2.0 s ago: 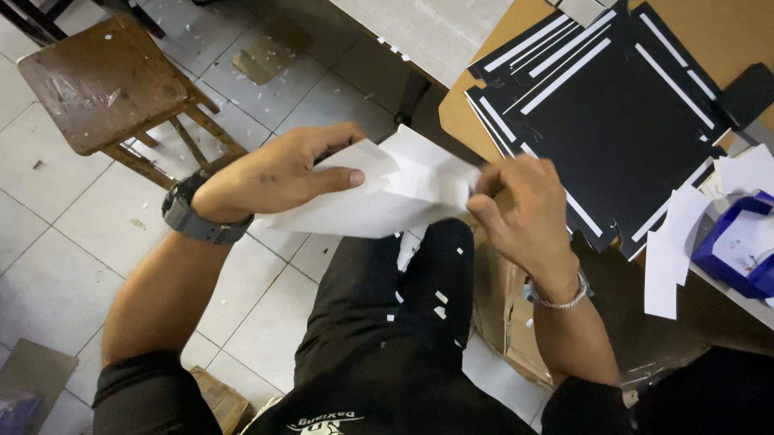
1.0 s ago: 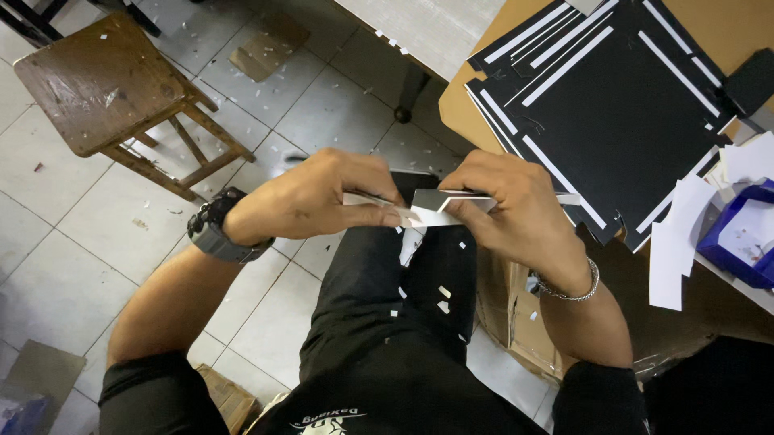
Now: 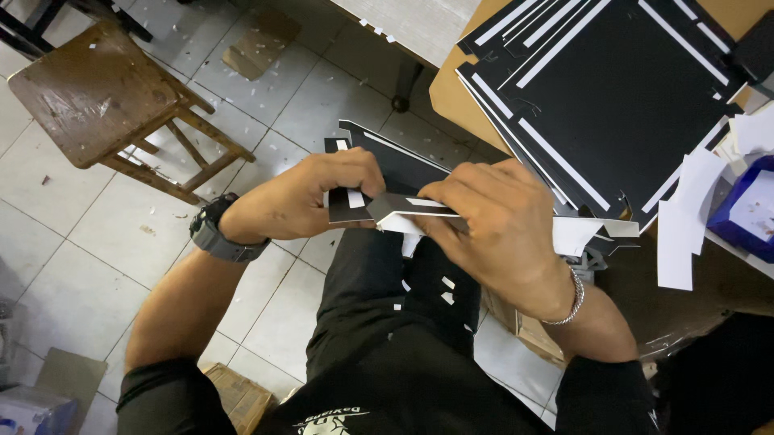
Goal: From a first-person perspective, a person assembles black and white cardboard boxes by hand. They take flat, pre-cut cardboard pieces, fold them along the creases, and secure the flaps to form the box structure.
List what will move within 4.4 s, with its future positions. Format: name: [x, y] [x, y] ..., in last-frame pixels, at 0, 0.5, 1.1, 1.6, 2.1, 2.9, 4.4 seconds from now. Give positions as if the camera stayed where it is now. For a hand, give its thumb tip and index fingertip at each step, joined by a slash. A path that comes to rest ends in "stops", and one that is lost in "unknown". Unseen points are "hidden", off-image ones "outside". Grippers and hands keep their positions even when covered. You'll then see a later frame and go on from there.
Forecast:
black and white cardboard box blank: [417, 196] [419, 199] [421, 193] [427, 189] [421, 216] [418, 238] [425, 244]
left hand: [379, 227]/[375, 216] [374, 235]/[377, 224] [376, 236]/[380, 225] [390, 231]/[389, 214] [403, 190]/[413, 168] [443, 171]/[459, 142] [453, 196]/[484, 137]
right hand: [400, 209]/[423, 194] [393, 216]/[416, 201] [396, 219]/[416, 203] [411, 216]/[421, 207] [439, 167]/[445, 166] [464, 142]/[463, 142] [482, 150]/[481, 155]

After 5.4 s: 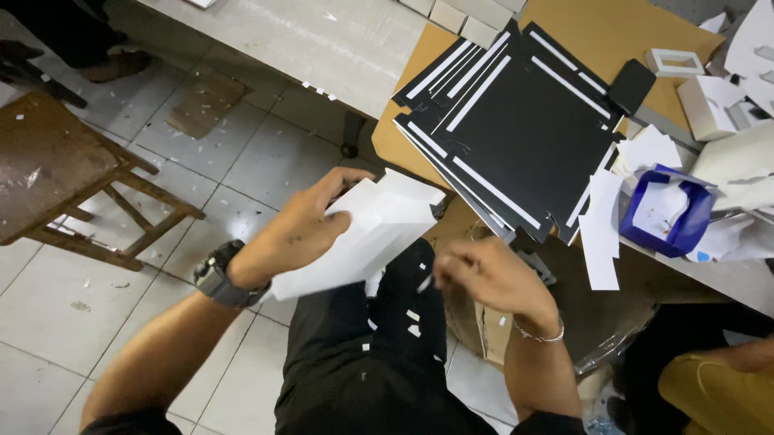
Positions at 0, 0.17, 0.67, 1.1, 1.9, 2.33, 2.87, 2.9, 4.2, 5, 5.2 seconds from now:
black and white cardboard box blank: [363, 236] [376, 236] [381, 253] [376, 253] [386, 242] [393, 234] [379, 230] [377, 231] [363, 238] [339, 253] [333, 213]
left hand: [349, 212]/[373, 172] [374, 208]/[384, 188] [381, 210]/[397, 195] [385, 212]/[402, 211] [388, 211]/[404, 198] [391, 204]/[407, 198] [370, 217]/[383, 190] [368, 219]/[381, 190] [374, 244]/[384, 223] [294, 166]/[292, 173] [195, 146]/[187, 145]
right hand: [443, 263]/[436, 281] [443, 235]/[443, 230] [420, 208]/[412, 192] [419, 210]/[412, 202] [419, 221]/[414, 210] [412, 203]/[423, 199] [393, 219]/[395, 201] [394, 219]/[391, 202] [382, 245]/[393, 222] [379, 221]/[377, 189] [457, 199]/[479, 150]

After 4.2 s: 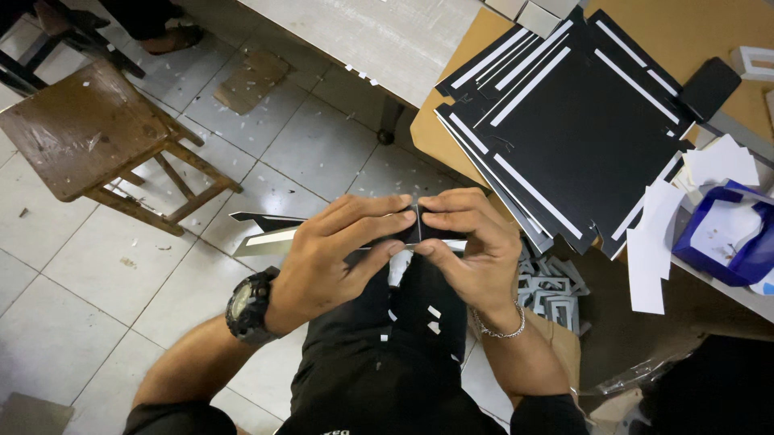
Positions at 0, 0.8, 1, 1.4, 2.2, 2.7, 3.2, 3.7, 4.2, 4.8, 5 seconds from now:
black and white cardboard box blank: [393, 232] [367, 244] [364, 201] [375, 198] [401, 267] [405, 258] [395, 216] [399, 254] [417, 248] [416, 242] [418, 238]
left hand: [403, 239]/[416, 219] [330, 151]/[327, 158] [236, 124]/[229, 121] [263, 165]/[249, 132] [432, 196]/[435, 171] [429, 200]/[441, 181] [372, 155]/[383, 116] [394, 181]/[410, 166] [399, 212]/[402, 179] [423, 231]/[402, 207] [424, 234]/[409, 212]
right hand: [412, 241]/[425, 218] [411, 216]/[412, 183] [496, 200]/[527, 149] [480, 140]/[477, 127] [450, 175]/[445, 172] [443, 180]/[445, 185] [494, 225]/[477, 235] [419, 180]/[428, 173] [418, 188]/[426, 184] [432, 211]/[418, 196] [439, 229]/[423, 204]

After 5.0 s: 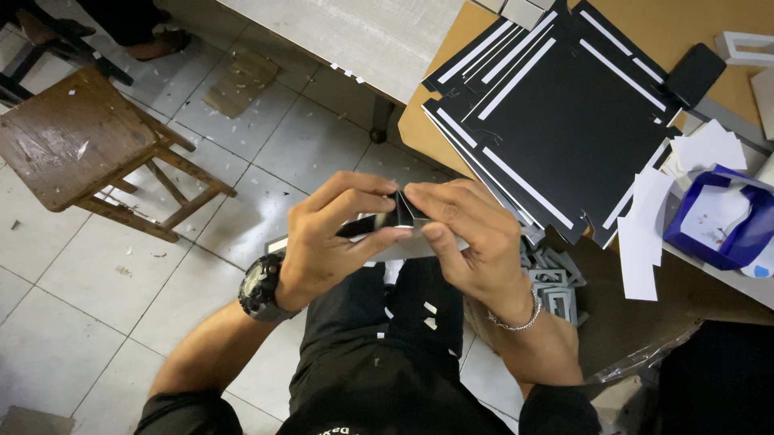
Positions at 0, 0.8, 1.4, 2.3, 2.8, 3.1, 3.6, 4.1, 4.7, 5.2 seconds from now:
black and white cardboard box blank: [402, 232] [403, 237] [400, 236] [382, 275] [374, 288] [365, 255] [401, 220] [401, 249] [406, 269] [398, 264]
left hand: [409, 228]/[393, 207] [397, 228]/[401, 215] [401, 231]/[405, 218] [401, 234]/[394, 214] [391, 225]/[378, 197] [324, 193]/[332, 180] [287, 195]/[285, 162] [389, 182]/[406, 165] [399, 192]/[412, 161] [391, 196]/[410, 167]
right hand: [422, 222]/[405, 197] [418, 216]/[411, 203] [409, 226]/[408, 207] [406, 229]/[395, 207] [380, 215]/[388, 211] [422, 192]/[435, 155] [480, 145]/[486, 118] [454, 159]/[464, 139] [412, 168]/[412, 169] [418, 168]/[418, 178]

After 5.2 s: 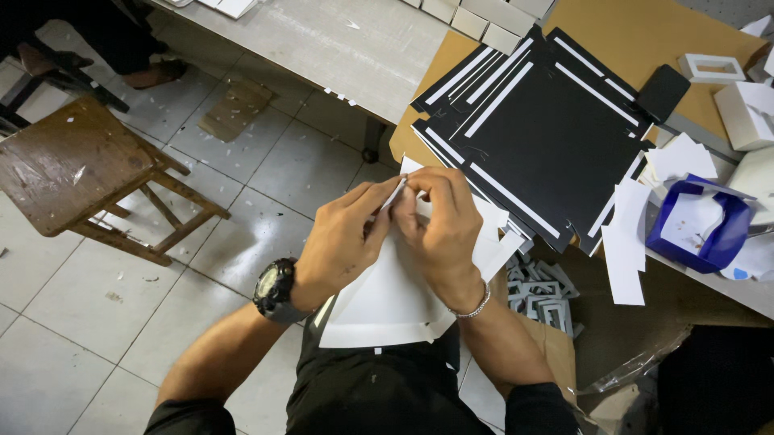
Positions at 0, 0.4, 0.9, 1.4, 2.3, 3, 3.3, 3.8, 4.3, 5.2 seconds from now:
black and white cardboard box blank: [393, 272] [382, 225] [379, 244] [382, 221] [394, 231] [399, 236] [399, 236] [400, 240] [401, 231] [362, 234]
left hand: [384, 208]/[402, 181] [351, 205]/[354, 175] [369, 204]/[379, 186] [377, 210]/[395, 189] [397, 238]/[403, 205] [414, 245]/[412, 218] [415, 247]/[413, 220] [415, 251]/[415, 221] [414, 241]/[421, 218] [242, 158]/[245, 158]
right hand: [409, 181]/[409, 190] [454, 238]/[451, 262] [399, 191]/[392, 181] [393, 210]/[403, 194] [421, 230]/[414, 212] [413, 247]/[422, 228] [416, 248]/[425, 229] [416, 253]/[426, 231] [420, 240]/[428, 224] [460, 188]/[464, 190]

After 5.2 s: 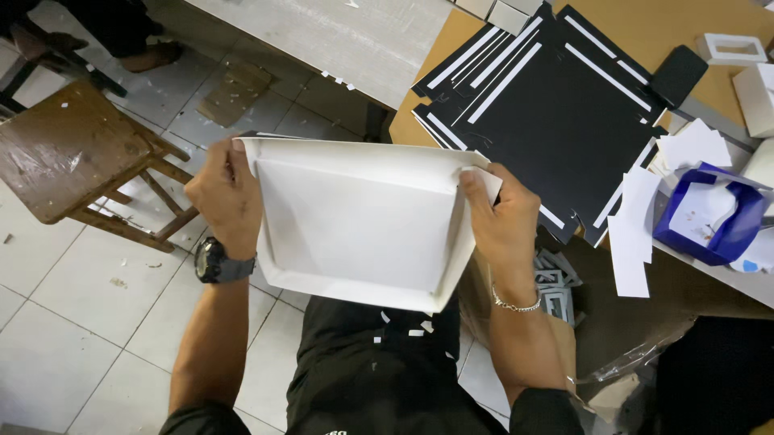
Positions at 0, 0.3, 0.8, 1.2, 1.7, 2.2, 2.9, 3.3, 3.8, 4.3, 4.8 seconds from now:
black and white cardboard box blank: [360, 224] [399, 224] [395, 269] [390, 258] [384, 255] [397, 251] [413, 232] [411, 226] [418, 232] [417, 243] [411, 242]
left hand: [236, 145]/[239, 144] [313, 188]/[326, 139] [415, 176]/[420, 159] [419, 194]/[426, 170] [391, 185]/[412, 151] [392, 186]/[417, 166] [418, 219]/[409, 182] [420, 239]/[415, 211] [409, 241]/[422, 218] [403, 245]/[422, 229] [410, 245]/[414, 223]
right hand: [462, 176]/[466, 178] [446, 193]/[437, 188] [444, 188]/[454, 185] [431, 174]/[433, 176] [451, 181]/[454, 183] [440, 201]/[464, 158] [424, 198]/[438, 195] [427, 212]/[433, 206] [434, 209]/[428, 206] [427, 225]/[421, 219] [432, 234]/[418, 218]

